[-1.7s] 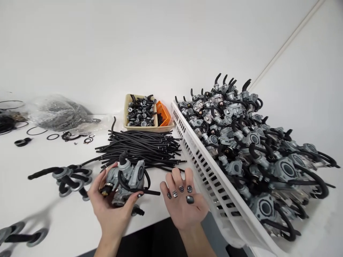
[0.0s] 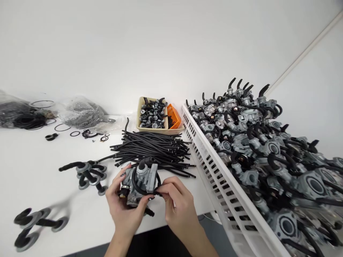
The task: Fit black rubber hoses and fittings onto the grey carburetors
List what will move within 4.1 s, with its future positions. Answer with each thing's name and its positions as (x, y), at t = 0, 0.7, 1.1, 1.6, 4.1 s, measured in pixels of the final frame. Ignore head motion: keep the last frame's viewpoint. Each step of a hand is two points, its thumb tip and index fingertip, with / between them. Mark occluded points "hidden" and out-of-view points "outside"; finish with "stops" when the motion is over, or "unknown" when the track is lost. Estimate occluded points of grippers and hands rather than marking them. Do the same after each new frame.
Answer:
grey carburetor with looped black hoses: (140, 183) (141, 183) (145, 179) (146, 178) hidden
left hand: (150, 188)/(126, 176) (149, 187)/(126, 173) (148, 180)/(134, 164) (142, 178)/(134, 164) unknown
right hand: (168, 193)/(156, 195) (166, 191)/(159, 195) (151, 190)/(159, 163) (152, 186)/(158, 165) unknown

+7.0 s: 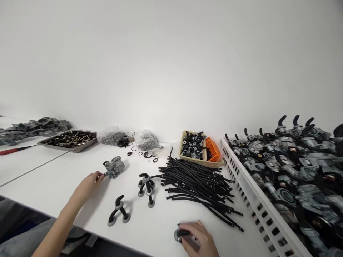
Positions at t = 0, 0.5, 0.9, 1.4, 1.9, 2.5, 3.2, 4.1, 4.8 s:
grey carburetor body: (114, 168) (102, 167) (134, 186) (197, 222) (198, 223) (201, 226) (212, 226) stops
grey cap fitting with black rubber sleeve: (181, 234) (184, 236) (193, 228) (215, 218) (219, 218) (226, 221) (237, 222) stops
left hand: (105, 175)/(103, 178) (99, 163)/(94, 169) unknown
right hand: (184, 236)/(178, 229) (188, 238)/(182, 236) (192, 227)/(191, 228) (215, 215)/(213, 214) (218, 215)/(217, 214) (222, 219)/(222, 213) (233, 221)/(233, 212) (233, 223)/(232, 212) (230, 222)/(230, 211)

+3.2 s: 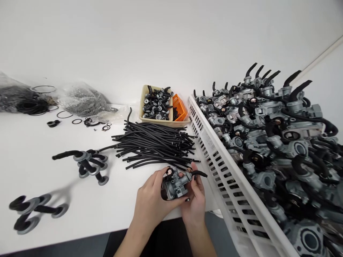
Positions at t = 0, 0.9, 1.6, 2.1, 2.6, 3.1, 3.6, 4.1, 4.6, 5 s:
right hand: (193, 175)/(193, 166) (193, 176)/(192, 167) (191, 176)/(190, 166) (189, 175)/(188, 166) (189, 175)/(187, 166) (190, 176)/(189, 167) (190, 177)/(190, 171) stops

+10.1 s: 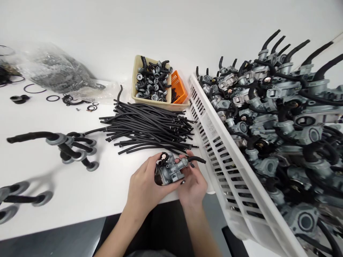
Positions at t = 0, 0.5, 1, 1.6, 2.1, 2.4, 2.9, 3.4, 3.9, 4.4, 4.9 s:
right hand: (191, 163)/(188, 153) (188, 164)/(189, 153) (184, 164)/(188, 152) stops

